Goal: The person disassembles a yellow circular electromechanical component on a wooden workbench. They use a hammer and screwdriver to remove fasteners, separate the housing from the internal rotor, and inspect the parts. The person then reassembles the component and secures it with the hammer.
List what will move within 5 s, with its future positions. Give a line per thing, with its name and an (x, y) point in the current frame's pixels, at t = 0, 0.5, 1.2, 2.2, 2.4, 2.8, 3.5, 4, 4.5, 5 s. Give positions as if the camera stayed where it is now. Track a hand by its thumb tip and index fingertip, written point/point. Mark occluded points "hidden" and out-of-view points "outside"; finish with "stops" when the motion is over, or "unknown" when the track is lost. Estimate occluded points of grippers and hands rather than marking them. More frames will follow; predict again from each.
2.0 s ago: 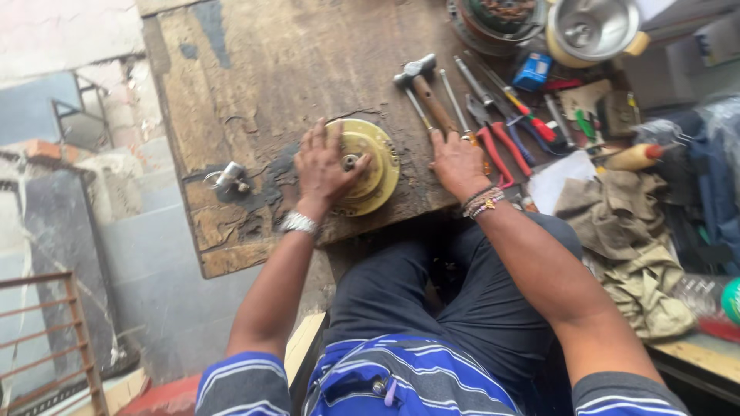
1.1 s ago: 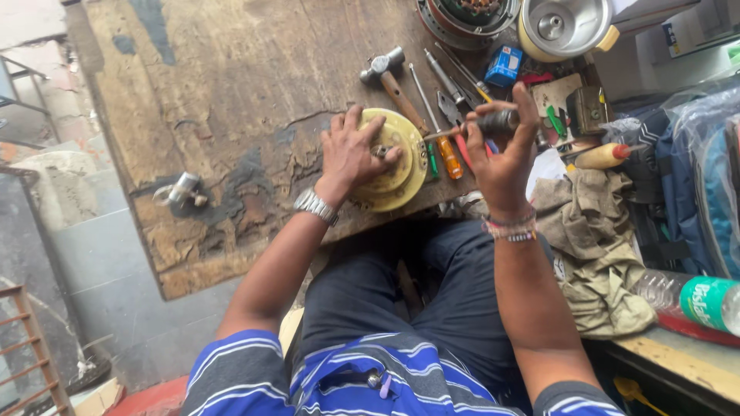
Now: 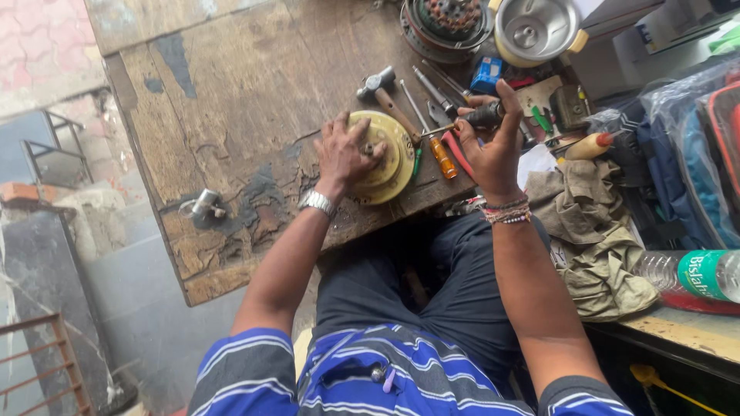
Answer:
black-handled screwdriver: (472, 119) (453, 119) (445, 109) (435, 94) (431, 85) (443, 82) (441, 90) (443, 82) (434, 77) (480, 98)
left hand: (384, 148)/(369, 121) (383, 143)/(368, 118) (389, 141)/(374, 116) (390, 139)/(373, 113) (390, 137)/(372, 112) (388, 139)/(371, 113) (391, 137)/(371, 111) (391, 136)/(370, 111) (391, 137)/(371, 112) (390, 149)/(349, 104)
right hand: (461, 120)/(499, 79) (444, 123)/(469, 85) (439, 112)/(450, 88) (428, 64)/(428, 58) (416, 65)/(420, 65) (430, 57)/(434, 52) (445, 53)/(447, 42) (431, 53)/(429, 48) (419, 49)/(424, 43) (480, 65)/(486, 65)

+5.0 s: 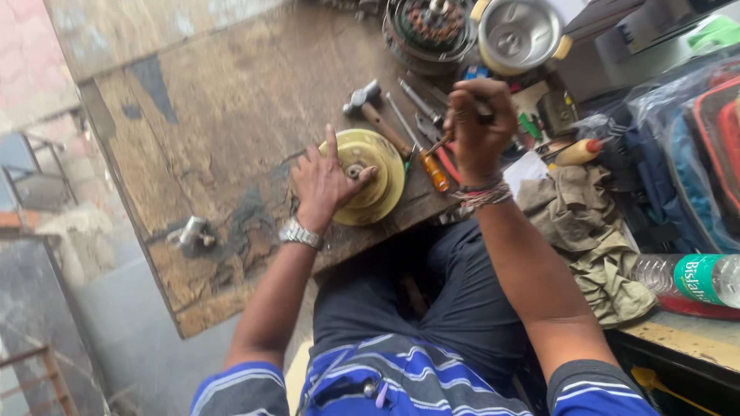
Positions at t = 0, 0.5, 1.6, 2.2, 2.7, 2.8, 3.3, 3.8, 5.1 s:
yellow circular fan motor: (360, 176) (366, 173) (371, 169) stops
black-handled screwdriver: (460, 127) (458, 138) (444, 144) (416, 127) (435, 129) (442, 121) (438, 124) (437, 119) (450, 140)
left hand: (375, 174)/(328, 132) (379, 159)/(354, 124) (382, 152)/(351, 126) (380, 152)/(351, 128) (381, 150)/(351, 128) (381, 150)/(351, 127) (381, 149)/(351, 127) (384, 149)/(351, 125) (385, 155)/(367, 127)
right hand: (457, 95)/(463, 93) (475, 107)/(477, 108) (449, 113)/(439, 112) (400, 126)/(394, 122) (440, 91)/(435, 80) (434, 98)/(436, 88) (430, 93)/(433, 91) (431, 96)/(426, 93) (469, 104)/(458, 117)

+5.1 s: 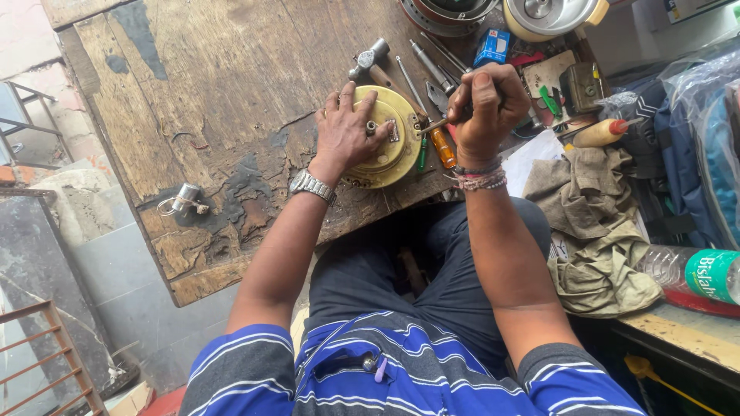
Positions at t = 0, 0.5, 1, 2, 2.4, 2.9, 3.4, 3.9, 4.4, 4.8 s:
black-handled screwdriver: (460, 113) (459, 92) (448, 97) (450, 83) (450, 86) (448, 80) (444, 93) (445, 94) (508, 90) (453, 109)
left hand: (390, 125)/(372, 93) (390, 125)/(373, 93) (388, 124)/(371, 95) (386, 126)/(366, 95) (385, 126)/(367, 97) (388, 128)/(364, 93) (339, 109)/(335, 103) (342, 98)/(328, 106) (323, 96)/(321, 100) (340, 179)/(336, 188)
right hand: (485, 74)/(472, 87) (469, 62)/(474, 55) (460, 65)/(455, 53) (452, 45)/(454, 50) (452, 45)/(450, 43) (439, 42)/(444, 42) (437, 80)/(463, 57) (438, 89)/(438, 64) (513, 88)/(517, 79) (453, 123)/(454, 115)

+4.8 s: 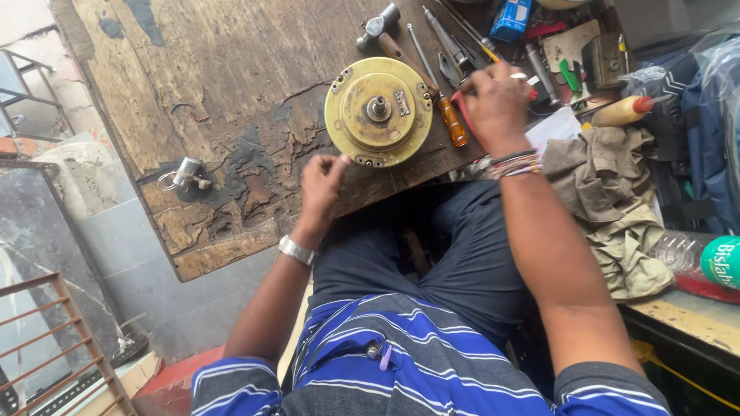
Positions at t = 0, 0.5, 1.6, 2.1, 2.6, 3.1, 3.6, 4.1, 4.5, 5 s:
yellow circular fan motor: (378, 112) (377, 111) (378, 110) (376, 107) (376, 107) (376, 107) (379, 109) (372, 110) (339, 113) (366, 99)
black-handled screwdriver: (466, 83) hidden hidden hidden (477, 100) stops
small metal screws: hidden hidden hidden (353, 174) (298, 173) (264, 198) (228, 224) (228, 224) (228, 224) hidden
left hand: (346, 156)/(341, 165) (347, 144)/(340, 163) (355, 157)/(355, 167) (347, 160)/(349, 160) (292, 161)/(291, 166) (228, 220)/(223, 213) (386, 118)/(344, 61) (328, 121)/(322, 107) (332, 143)/(298, 99) (377, 116)/(338, 35)
right hand: (465, 98)/(467, 90) (427, 103)/(433, 98) (434, 92)/(436, 90) (409, 117)/(406, 107) (369, 171)/(359, 144) (424, 121)/(423, 95) (466, 90)/(471, 82) (360, 159)/(383, 94) (352, 140)/(358, 104) (393, 129)/(412, 115)

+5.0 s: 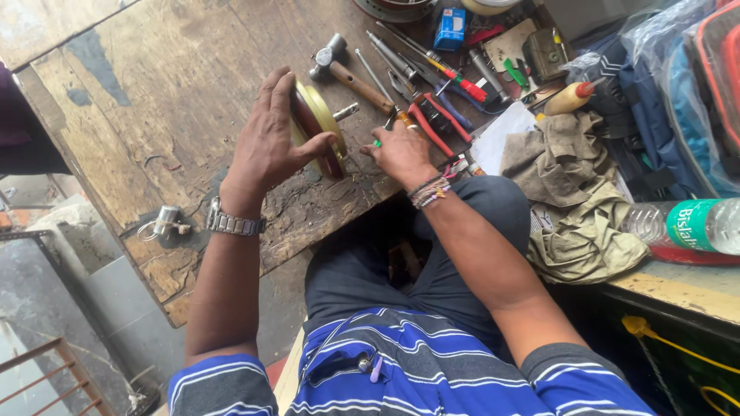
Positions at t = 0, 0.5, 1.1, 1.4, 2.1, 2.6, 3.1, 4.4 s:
yellow circular fan motor: (317, 127) (303, 138) (307, 144) (315, 149) (313, 152) (305, 157) (312, 147) (310, 148)
ball-peen hammer with wooden handle: (349, 80) (349, 80) (344, 76) (354, 94) (465, 99) (391, 130) (443, 86) (385, 126)
small green-handled screwdriver: (382, 138) (444, 97) stops
left hand: (335, 140)/(286, 72) (317, 167)/(269, 89) (329, 172)/(271, 89) (339, 190)/(283, 102) (341, 200)/(282, 97) (329, 206)/(275, 103) (342, 197)/(286, 91) (305, 128)/(267, 97)
right hand: (359, 149)/(375, 133) (416, 114)/(428, 103) (351, 115)/(337, 86) (374, 107)/(365, 85) (470, 104)/(459, 109) (397, 146)/(399, 154) (440, 109)/(433, 125) (381, 153)/(389, 126)

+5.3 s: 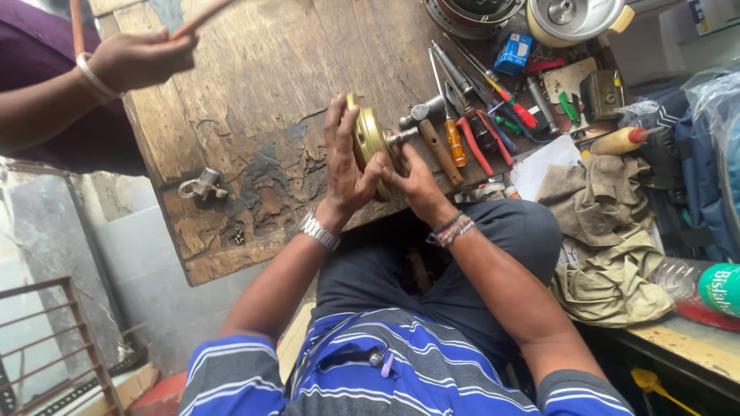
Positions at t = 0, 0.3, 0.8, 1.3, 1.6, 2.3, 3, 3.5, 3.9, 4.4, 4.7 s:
yellow circular fan motor: (369, 147) (373, 115) (384, 111) (391, 116) (380, 116) (374, 114) stops
ball-peen hammer with wooden handle: (432, 139) (432, 139) (432, 139) (432, 139) (432, 139) (432, 139) (432, 139) (432, 139) (429, 132) (430, 128) (467, 113)
left hand: (378, 154)/(356, 107) (387, 130)/(369, 79) (391, 169)/(387, 68) (398, 172)/(398, 73) (393, 168)/(381, 72) (387, 170)/(371, 71) (374, 165)/(363, 66) (378, 168)/(375, 65) (375, 172)/(373, 55) (371, 171)/(355, 65) (377, 171)/(363, 59)
right hand: (382, 168)/(383, 139) (381, 146)/(382, 111) (384, 154)/(388, 123) (392, 158)/(393, 127) (386, 162)/(391, 128) (388, 165)/(391, 139) (413, 128)/(418, 105) (438, 130)/(459, 90) (440, 151)/(436, 134) (439, 142)/(438, 125) (449, 127)/(457, 129)

